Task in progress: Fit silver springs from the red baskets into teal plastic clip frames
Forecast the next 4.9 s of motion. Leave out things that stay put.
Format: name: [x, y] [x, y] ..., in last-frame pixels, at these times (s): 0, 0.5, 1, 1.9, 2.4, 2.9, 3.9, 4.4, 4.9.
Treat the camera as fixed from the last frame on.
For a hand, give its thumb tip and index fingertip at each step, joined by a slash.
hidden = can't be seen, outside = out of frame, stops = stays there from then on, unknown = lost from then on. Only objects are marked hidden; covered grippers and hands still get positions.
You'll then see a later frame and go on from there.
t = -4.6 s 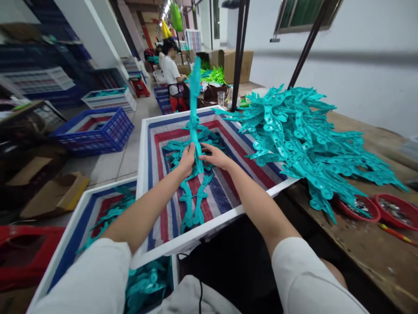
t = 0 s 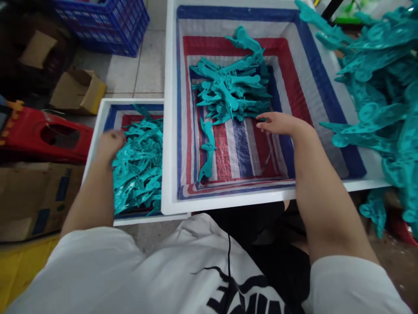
teal plastic frame: [208, 150] [210, 143] [212, 137] outside [234, 6] hidden hidden hidden hidden
teal plastic frame: hidden hidden hidden hidden hidden [259, 92] [246, 70] [223, 31] [118, 38]
teal plastic frame: hidden hidden hidden hidden hidden hidden hidden [326, 26] outside
right hand: [255, 125]/[252, 119] [267, 109]/[267, 108] [262, 110]/[262, 108] [247, 103]/[250, 78] [311, 71]/[287, 82] [285, 69]/[267, 88] [255, 121]/[265, 91] [294, 78]/[293, 93] [290, 81]/[275, 93]

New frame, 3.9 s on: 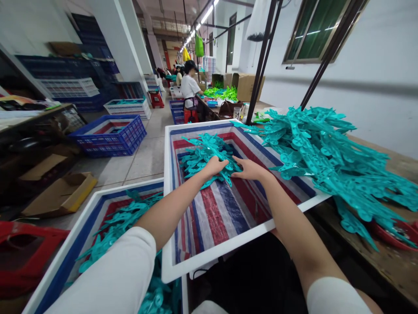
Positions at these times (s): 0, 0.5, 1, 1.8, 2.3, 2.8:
teal plastic frame: [214, 153] [198, 141] [144, 154] hidden hidden hidden
teal plastic frame: hidden [243, 132] [285, 98] hidden hidden hidden
teal plastic frame: hidden hidden hidden hidden [226, 174] [227, 156]
left hand: [231, 163]/[225, 167] [216, 149]/[214, 144] [185, 137]/[178, 138] unknown
right hand: [229, 177]/[229, 159] [241, 151]/[244, 157] [239, 152]/[236, 159] [235, 184]/[239, 184] [236, 174]/[238, 175] [217, 175]/[223, 152]

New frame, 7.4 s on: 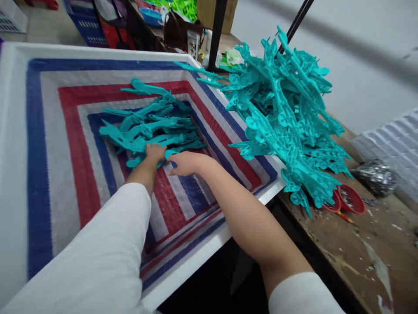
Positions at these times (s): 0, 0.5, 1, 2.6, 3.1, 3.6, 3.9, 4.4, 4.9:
teal plastic frame: [160, 154] [116, 89] [150, 80] hidden hidden hidden hidden hidden hidden
teal plastic frame: hidden hidden hidden [164, 155] [164, 165] [112, 87] [75, 52] [61, 94] [79, 77]
left hand: [170, 157]/[167, 150] [85, 35]/[110, 61] [189, 152]/[179, 134] [173, 138]/[169, 139] [178, 169]/[168, 165] [151, 120]/[146, 124] [163, 130]/[158, 115] [168, 127]/[158, 122] [149, 148]/[156, 114]
right hand: [169, 175]/[165, 167] [161, 162]/[165, 134] [164, 127]/[164, 128] unknown

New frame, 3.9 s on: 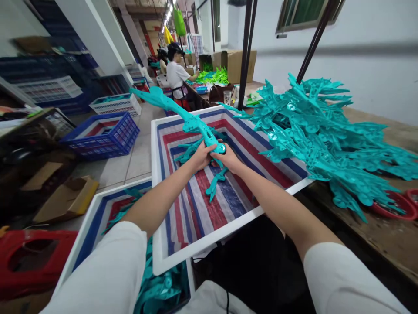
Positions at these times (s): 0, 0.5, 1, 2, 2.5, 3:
teal plastic frame: [186, 118] [179, 135] [188, 126] hidden hidden hidden
teal plastic frame: [216, 183] [216, 183] [216, 183] [216, 183] [219, 179] [197, 126]
left hand: [219, 143]/[214, 138] [222, 141]/[215, 141] [214, 151]/[215, 137] [219, 159]/[214, 160] [225, 177]/[222, 177] [216, 141]/[208, 142]
right hand: [207, 154]/[214, 147] [211, 154]/[213, 139] [236, 127]/[229, 139] [218, 175]/[219, 171] [226, 170]/[216, 168] [214, 154]/[214, 152]

